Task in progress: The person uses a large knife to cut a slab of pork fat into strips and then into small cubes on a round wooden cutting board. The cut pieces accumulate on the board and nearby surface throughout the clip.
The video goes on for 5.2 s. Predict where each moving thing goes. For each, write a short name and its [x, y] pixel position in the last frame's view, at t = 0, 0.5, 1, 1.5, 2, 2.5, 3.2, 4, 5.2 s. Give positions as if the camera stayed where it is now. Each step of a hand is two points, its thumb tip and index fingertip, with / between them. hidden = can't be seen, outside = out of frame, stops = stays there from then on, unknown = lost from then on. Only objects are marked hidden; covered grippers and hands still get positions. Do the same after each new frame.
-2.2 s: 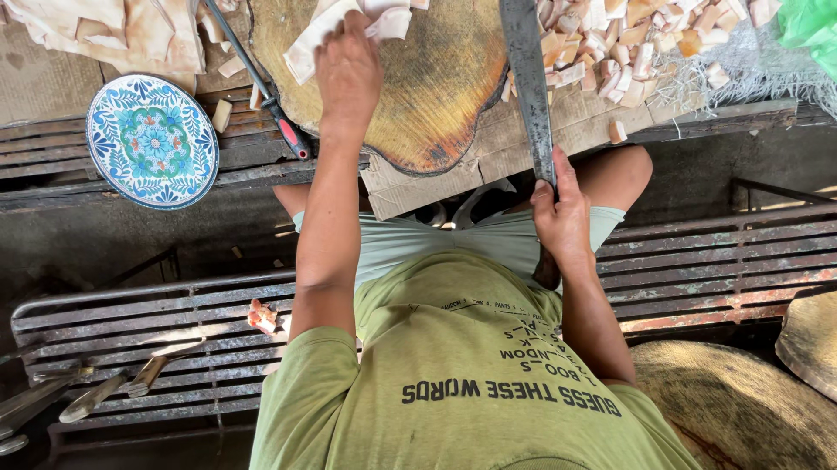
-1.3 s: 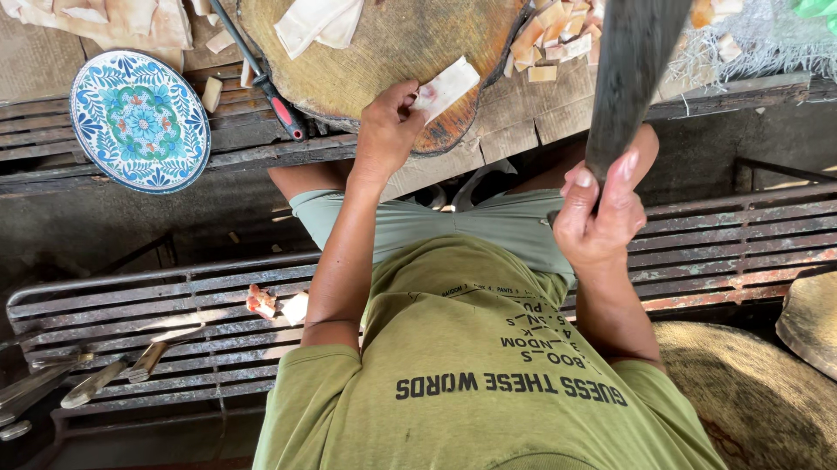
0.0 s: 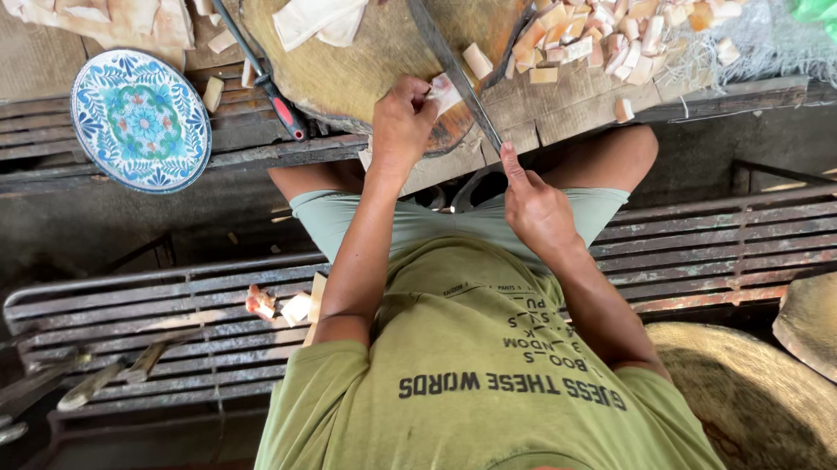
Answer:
large machete-style knife: [460, 81] [453, 88] [463, 93] [442, 122] [522, 98] [540, 103] [490, 79] [565, 68] [452, 91]
white pork fat strip: [303, 21] [303, 21] [303, 21] [332, 13] [342, 28] [444, 85] [436, 101] [439, 92] [440, 94]
left hand: [434, 107]/[423, 96] [436, 110]/[425, 105] [439, 106]/[426, 102] [312, 49]/outside [324, 42]/[320, 36] [427, 90]/[426, 73] [409, 110]/[407, 93] [425, 109]/[415, 100] [413, 107]/[399, 89]
right hand: [514, 190]/[508, 144] [514, 197]/[508, 155] [517, 197]/[512, 157] [518, 208]/[517, 166] [539, 177]/[556, 136] [543, 176]/[563, 130] [527, 186]/[526, 138] [555, 177]/[585, 147] [511, 196]/[508, 154]

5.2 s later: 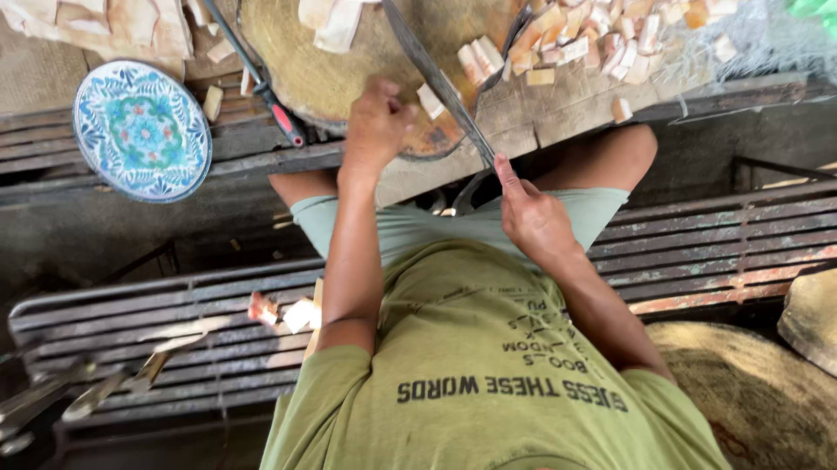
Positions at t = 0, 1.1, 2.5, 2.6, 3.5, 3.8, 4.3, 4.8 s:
large machete-style knife: [447, 94] [561, 97] [560, 75] [593, 75] [504, 94] [442, 130] [553, 90] [532, 89]
white pork fat strip: [314, 12] [417, 36] [440, 98] [442, 95] [430, 107] hidden hidden hidden
pale pork fat strip: [339, 25] [339, 25] [339, 25] [339, 25] [339, 25] [343, 34] [351, 55] [276, 10]
wide white pork fat piece: hidden outside outside outside outside outside [368, 22] hidden
left hand: [409, 110]/[394, 92] [397, 66]/[406, 44] [405, 124]/[420, 110] [406, 123]/[419, 110] [377, 86]/[372, 66] [347, 53]/[321, 27] [342, 81]/[330, 56] [257, 9]/outside
right hand: [508, 197]/[503, 155] [557, 177]/[577, 131] [568, 176]/[589, 134] [572, 177]/[607, 145] [535, 195]/[551, 152] [515, 214]/[515, 174] [563, 171]/[573, 130] [548, 175]/[554, 131]

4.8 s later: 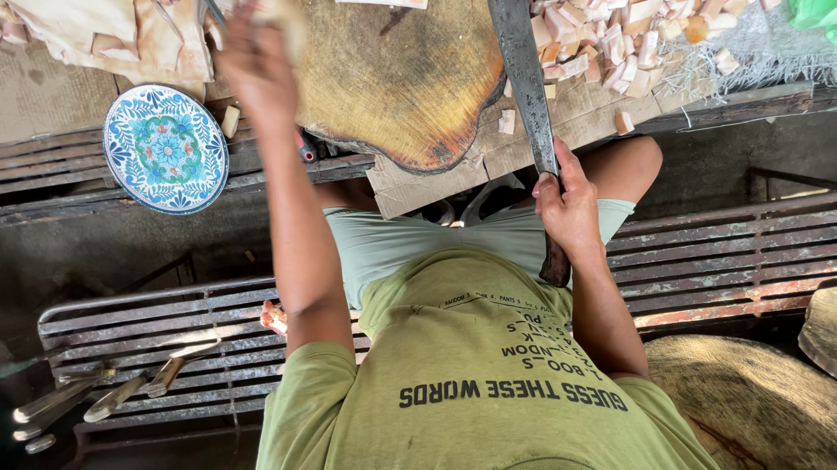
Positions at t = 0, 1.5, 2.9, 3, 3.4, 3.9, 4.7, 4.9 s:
large machete-style knife: [531, 98] [524, 85] [452, 101] [492, 90] [453, 104] [491, 92] [513, 91] [518, 92]
pale pork fat strip: [281, 29] [430, 114] [432, 114] [432, 110] [434, 110] hidden hidden hidden
narrow pinkish pork fat strip: [383, 3] [383, 3] [383, 3] [383, 3] [383, 3] [383, 3] outside outside
left hand: [264, 27]/[272, 14] [421, 148]/[409, 108] [432, 133]/[424, 120] [427, 131]/[424, 117] [418, 126]/[403, 106] outside outside [394, 2]/outside
right hand: [549, 182]/[553, 139] [551, 188]/[561, 145] [515, 202]/[508, 157] [538, 197]/[543, 166] [513, 202]/[511, 157] [539, 182]/[549, 143] stops

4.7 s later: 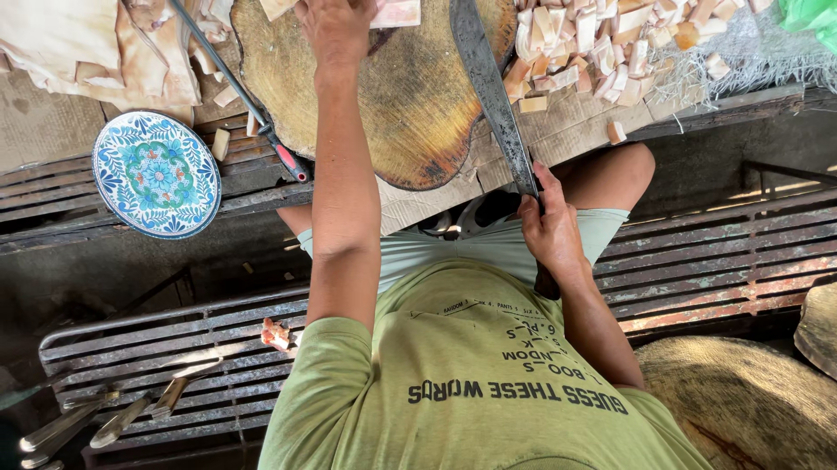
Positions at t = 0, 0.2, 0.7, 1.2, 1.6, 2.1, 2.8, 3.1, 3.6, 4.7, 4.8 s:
large machete-style knife: [497, 111] [502, 112] [506, 118] [503, 121] [501, 120] [524, 112] [506, 109] [475, 116] [458, 118] [454, 127] [418, 156]
narrow pinkish pork fat strip: [392, 13] [393, 14] [357, 56] [329, 88] [376, 105] [409, 124] [408, 127] [401, 133] stops
long white pork fat strip: hidden hidden hidden hidden [296, 100] [296, 100] [296, 100] [296, 100] [296, 100] [302, 84] [306, 80]
orange-tinted pork fat strip: hidden [362, 9] [343, 38] [324, 60] stops
left hand: [376, 2]/outside [376, 27]/outside [321, 59]/[312, 59] [325, 110]/[308, 83] [369, 113]/[364, 107] [403, 133]/[390, 109] [395, 132]/[392, 122] [393, 129]/[388, 124] [400, 128]/[399, 124] [304, 99]/[264, 70] [306, 104]/[279, 85]
right hand: [530, 200]/[541, 163] [531, 200]/[540, 162] [528, 198]/[537, 162] [525, 204]/[534, 167] [524, 209]/[533, 170] [549, 205]/[564, 166] [524, 206]/[538, 177] [522, 211]/[523, 180] [512, 219]/[508, 180] [506, 228]/[511, 187] [497, 240]/[493, 200]

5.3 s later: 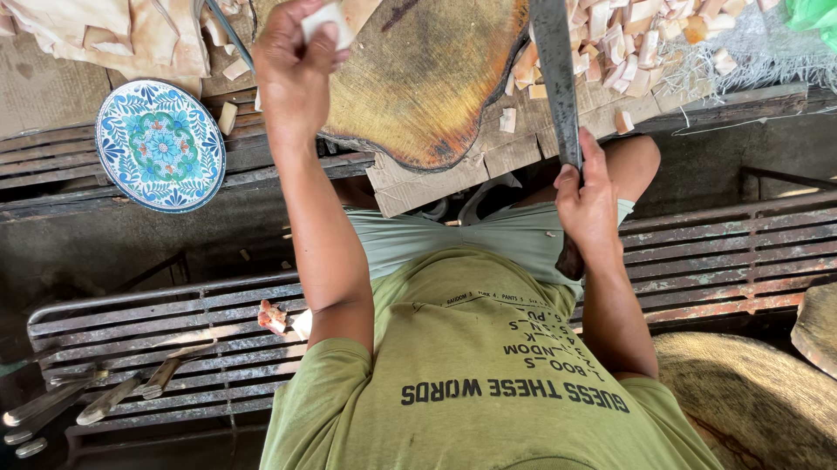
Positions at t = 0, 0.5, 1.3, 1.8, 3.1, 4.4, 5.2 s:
large machete-style knife: [560, 94] [545, 84] [512, 81] [515, 82] [502, 100] [464, 89] [552, 83]
long white pork fat strip: [327, 26] [438, 96] [442, 98] [437, 100] [433, 108] hidden hidden
orange-tinted pork fat strip: [358, 13] [358, 13] [358, 13] [358, 13] [353, 17] [449, 104] [438, 106]
left hand: [328, 27]/[326, 7] [417, 115]/[416, 100] [418, 108]/[416, 97] [418, 107]/[416, 98] [348, 47]/[321, 16] [416, 148]/[422, 116] [428, 139]/[426, 113]
right hand: [572, 170]/[586, 131] [565, 184]/[578, 140] [535, 186]/[543, 154] [533, 189]/[545, 162] [536, 197]/[549, 156] [528, 195]/[521, 151] [564, 189]/[582, 152]

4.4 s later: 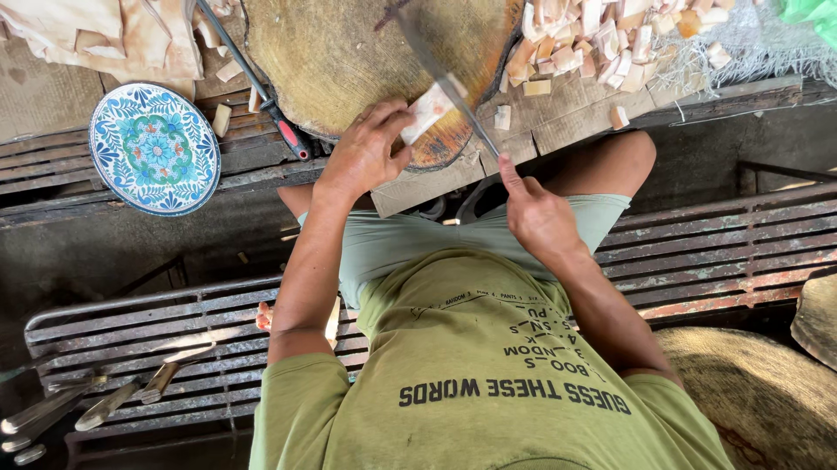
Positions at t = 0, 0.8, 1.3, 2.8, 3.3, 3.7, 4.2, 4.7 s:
large machete-style knife: [451, 91] [535, 83] [508, 89] [531, 79] [512, 88] [475, 82] [500, 79] [493, 81]
thick pale pork fat strip: hidden hidden hidden outside [412, 100] [426, 102] [439, 104] [430, 111]
left hand: [406, 151]/[410, 119] [417, 142]/[414, 117] [424, 143]/[413, 117] outside [398, 124]/[386, 100] [418, 131]/[409, 103] [434, 130]/[419, 94] [414, 144]/[409, 125]
right hand: [518, 194]/[510, 151] [553, 188]/[568, 150] [537, 191]/[549, 156] [553, 171]/[562, 133] [540, 179]/[552, 136] [526, 190]/[525, 156] [529, 194]/[537, 156] [523, 197]/[529, 159]

